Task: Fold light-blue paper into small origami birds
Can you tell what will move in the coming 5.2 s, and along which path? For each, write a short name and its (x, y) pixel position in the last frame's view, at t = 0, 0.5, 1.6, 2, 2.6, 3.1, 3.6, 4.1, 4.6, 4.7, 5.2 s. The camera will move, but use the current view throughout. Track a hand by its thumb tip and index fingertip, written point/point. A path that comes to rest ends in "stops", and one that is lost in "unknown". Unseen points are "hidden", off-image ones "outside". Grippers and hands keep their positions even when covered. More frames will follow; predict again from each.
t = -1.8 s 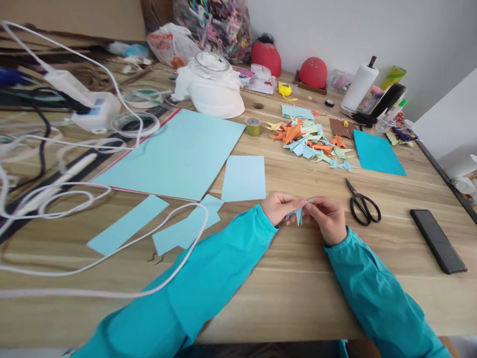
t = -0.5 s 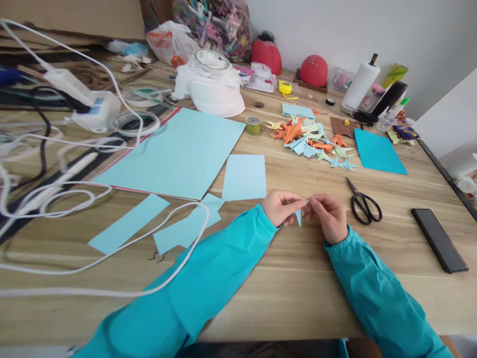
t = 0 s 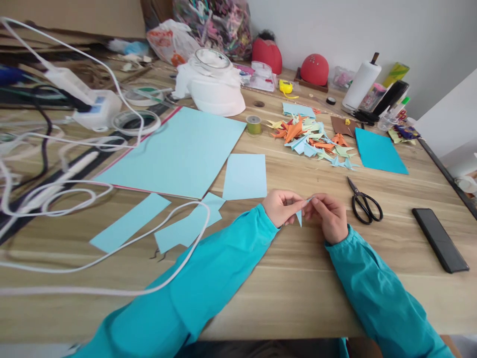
right hand: (314, 199)/(308, 203) (311, 200)/(307, 204) (314, 198)/(311, 208) (312, 199)/(310, 209) (307, 202)/(308, 208) (311, 197)/(311, 207) (314, 195)/(313, 207) (305, 204)/(310, 209) (312, 197)/(312, 212) stops

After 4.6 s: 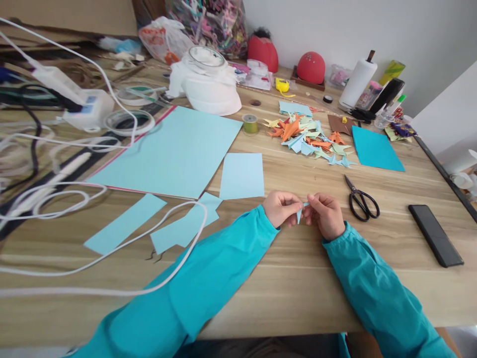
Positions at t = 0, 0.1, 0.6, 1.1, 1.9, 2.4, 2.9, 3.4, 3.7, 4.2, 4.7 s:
left hand: (311, 206)/(304, 213) (310, 205)/(303, 213) (307, 200)/(302, 210) (303, 203)/(301, 209) (302, 202)/(300, 207) (304, 206)/(301, 212) (309, 203)/(304, 211) (310, 199)/(303, 208) (316, 206)/(310, 211) (312, 207)/(305, 214) (309, 204)/(302, 213)
right hand: (308, 195)/(309, 210) (309, 194)/(308, 209) (308, 194)/(309, 208) (309, 192)/(305, 208) (312, 191)/(309, 208) (302, 199)/(304, 216) (306, 197)/(308, 214) (311, 195)/(313, 214) (304, 199)/(312, 221) (310, 196)/(315, 225) (315, 192)/(319, 220)

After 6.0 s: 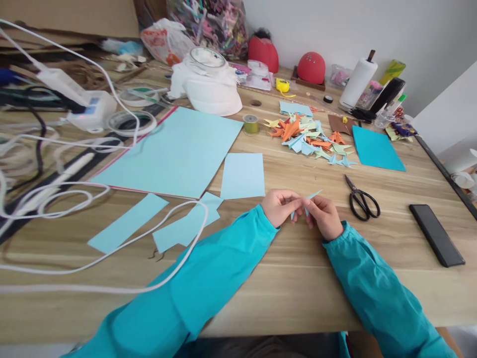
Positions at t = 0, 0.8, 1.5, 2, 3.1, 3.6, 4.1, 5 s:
left hand: (312, 201)/(305, 206) (313, 201)/(307, 208) (311, 200)/(306, 197) (308, 198)/(305, 202) (312, 204)/(306, 205) (309, 206)/(301, 213) (309, 195)/(304, 206) (311, 200)/(303, 196)
right hand: (304, 199)/(306, 215) (307, 198)/(307, 211) (307, 199)/(306, 214) (306, 199)/(306, 199) (309, 200)/(309, 204) (304, 202)/(306, 208) (310, 195)/(311, 200) (304, 200)/(305, 206)

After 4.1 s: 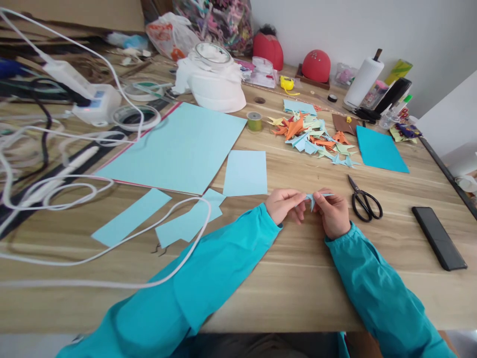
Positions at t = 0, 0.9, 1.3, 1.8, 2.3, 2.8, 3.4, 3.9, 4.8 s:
light-blue origami bird: (312, 199) (306, 196) (301, 199) (297, 204) (291, 211) (304, 199) (304, 192) (308, 200) (300, 192)
left hand: (312, 194)/(307, 205) (314, 199)/(306, 195) (312, 198)/(306, 197) (312, 200)/(304, 201) (310, 194)/(297, 205) (308, 200)/(315, 191) (306, 198)/(306, 188) (310, 200)/(309, 195) (309, 198)/(300, 190)
right hand: (313, 194)/(313, 199) (307, 199)/(308, 205) (302, 204)/(301, 209) (300, 208)/(300, 213) (294, 217)/(295, 220) (312, 196)/(308, 205) (315, 196)/(314, 194) (311, 197)/(310, 195) (310, 198)/(321, 190)

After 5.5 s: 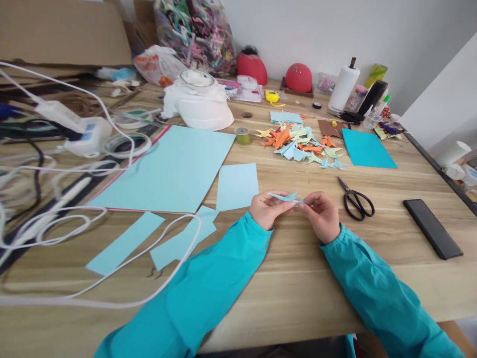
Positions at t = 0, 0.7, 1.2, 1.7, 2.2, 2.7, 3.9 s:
left hand: (298, 204)/(290, 196) (295, 198)/(285, 195) (298, 202)/(290, 197) (299, 204)/(291, 198) (299, 203)/(290, 196) (298, 202)/(289, 196) (296, 208)/(297, 206)
right hand: (299, 204)/(305, 202) (302, 209)/(297, 211) (306, 198)/(302, 199) (301, 205)/(300, 205) (299, 203)/(300, 207) (299, 204)/(298, 208) (305, 200)/(308, 203)

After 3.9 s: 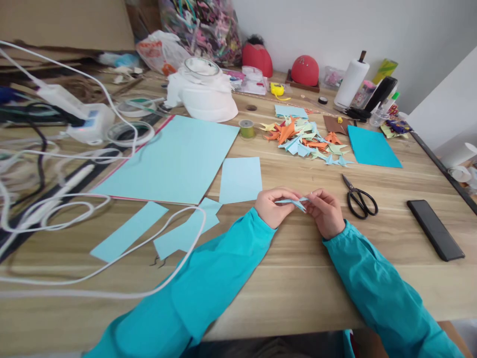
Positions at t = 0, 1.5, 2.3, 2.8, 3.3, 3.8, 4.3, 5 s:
left hand: (300, 204)/(300, 202) (305, 201)/(297, 196) (304, 199)/(295, 193) (303, 198)/(293, 192) (302, 198)/(293, 191) (303, 198)/(293, 192) stops
right hand: (310, 196)/(312, 200) (305, 200)/(306, 193) (305, 199)/(303, 198) (304, 200)/(304, 196) (303, 202)/(304, 198) (303, 200)/(302, 197) (306, 196)/(303, 198) (301, 200)/(304, 200)

